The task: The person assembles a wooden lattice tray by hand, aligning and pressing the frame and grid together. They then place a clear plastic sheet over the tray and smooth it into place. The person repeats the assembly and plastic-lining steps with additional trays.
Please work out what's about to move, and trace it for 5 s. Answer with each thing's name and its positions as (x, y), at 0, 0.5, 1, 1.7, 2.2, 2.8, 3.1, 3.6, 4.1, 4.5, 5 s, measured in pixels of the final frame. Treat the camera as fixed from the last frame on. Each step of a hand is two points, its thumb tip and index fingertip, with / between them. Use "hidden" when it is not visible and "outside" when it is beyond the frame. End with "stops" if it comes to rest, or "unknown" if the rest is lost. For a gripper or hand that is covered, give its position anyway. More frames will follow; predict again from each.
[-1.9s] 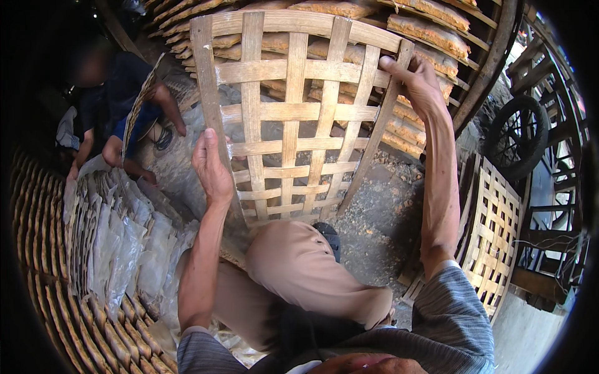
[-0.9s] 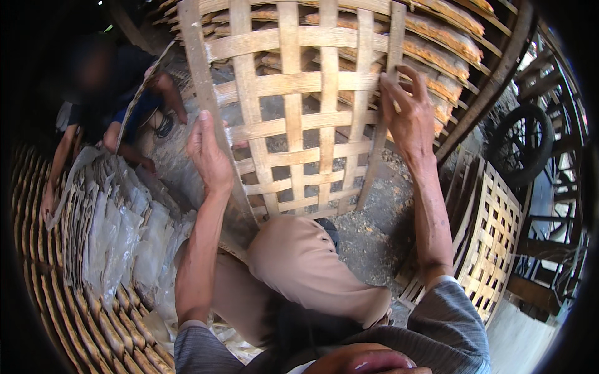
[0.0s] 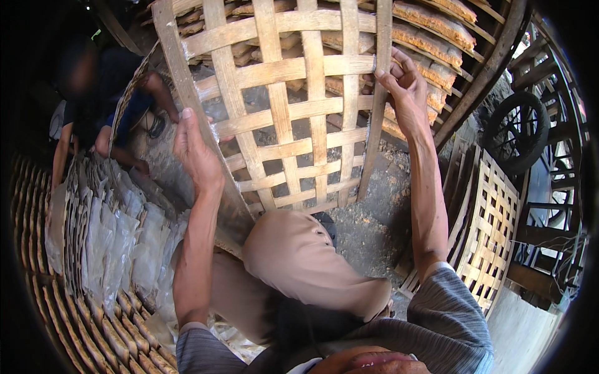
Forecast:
woven bamboo lattice tray: (299, 114) (308, 134) (308, 135) (305, 123) (302, 103) (304, 103) (304, 112) (298, 127) (296, 143) (290, 140) (295, 143)
right hand: (379, 69)/(386, 51) (386, 87)/(378, 81) (386, 125)/(382, 119) (384, 151)/(380, 149) (389, 130)/(386, 137) (408, 41)/(395, 35) (409, 43)/(399, 44) (388, 95)/(382, 93) (370, 136)/(366, 129) (364, 147)/(364, 148) (373, 167)/(366, 154)

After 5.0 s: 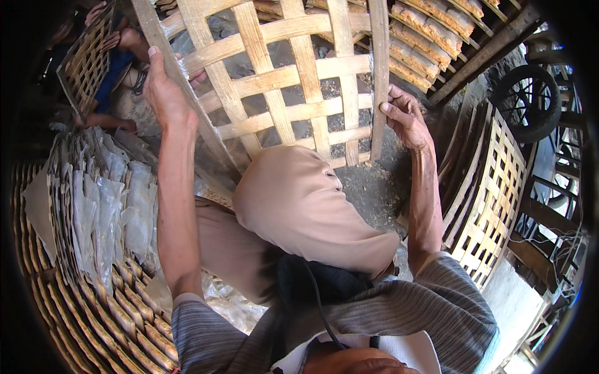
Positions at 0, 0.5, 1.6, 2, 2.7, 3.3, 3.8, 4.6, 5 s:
woven bamboo lattice tray: (291, 73) (293, 67) (281, 70) (274, 65) (282, 20) (295, 15) (283, 16) outside outside
left hand: (150, 50)/(176, 54) (162, 43)/(185, 45) (145, 55)/(167, 52) (134, 60)/(156, 56) (150, 50)/(174, 40) (169, 35)/(198, 28) (173, 33)/(198, 24) outside (258, 14)/(257, 5)
right hand: (381, 104)/(372, 89) (382, 94)/(379, 93) (372, 117)/(370, 113) (375, 124)/(373, 128) (396, 72)/(397, 62) (225, 57)/(213, 43) (226, 64)/(223, 56) outside outside

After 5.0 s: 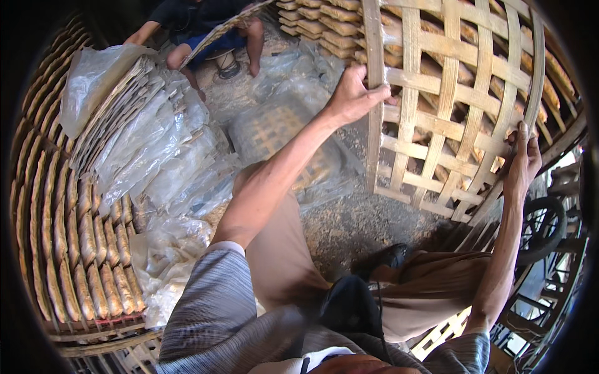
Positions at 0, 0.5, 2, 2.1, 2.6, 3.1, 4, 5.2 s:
woven bamboo lattice tray: (459, 96) (458, 128) (466, 151) (468, 151) (480, 164) (471, 153) (482, 160) (463, 153)
left hand: (386, 91)/(386, 83) (401, 109)/(400, 102) (414, 121)/(413, 119) (415, 128)/(417, 124) (436, 112)/(438, 113) (431, 104)/(427, 112) (446, 130)/(437, 136) (417, 96)/(414, 108)
right hand: (521, 124)/(513, 123) (519, 141)/(512, 144) (518, 168)/(510, 169) (520, 170)/(512, 170) (534, 187)/(529, 180) (503, 177)/(537, 159) (455, 153)/(451, 162) (515, 164)/(527, 155)

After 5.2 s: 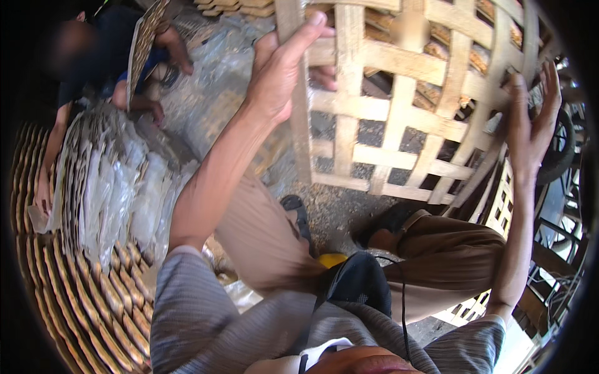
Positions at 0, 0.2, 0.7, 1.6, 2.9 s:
woven bamboo lattice tray: (426, 77) (441, 80) (458, 60) (458, 65) (447, 101)
left hand: (320, 21)/(333, 37) (349, 43)/(358, 43) (356, 54)/(359, 44) (338, 62)/(340, 58) (322, 35)/(387, 65)
right hand: (510, 79)/(522, 64) (531, 86)/(516, 79) (552, 99)/(536, 92) (549, 102)/(535, 94) (541, 94)/(530, 83)

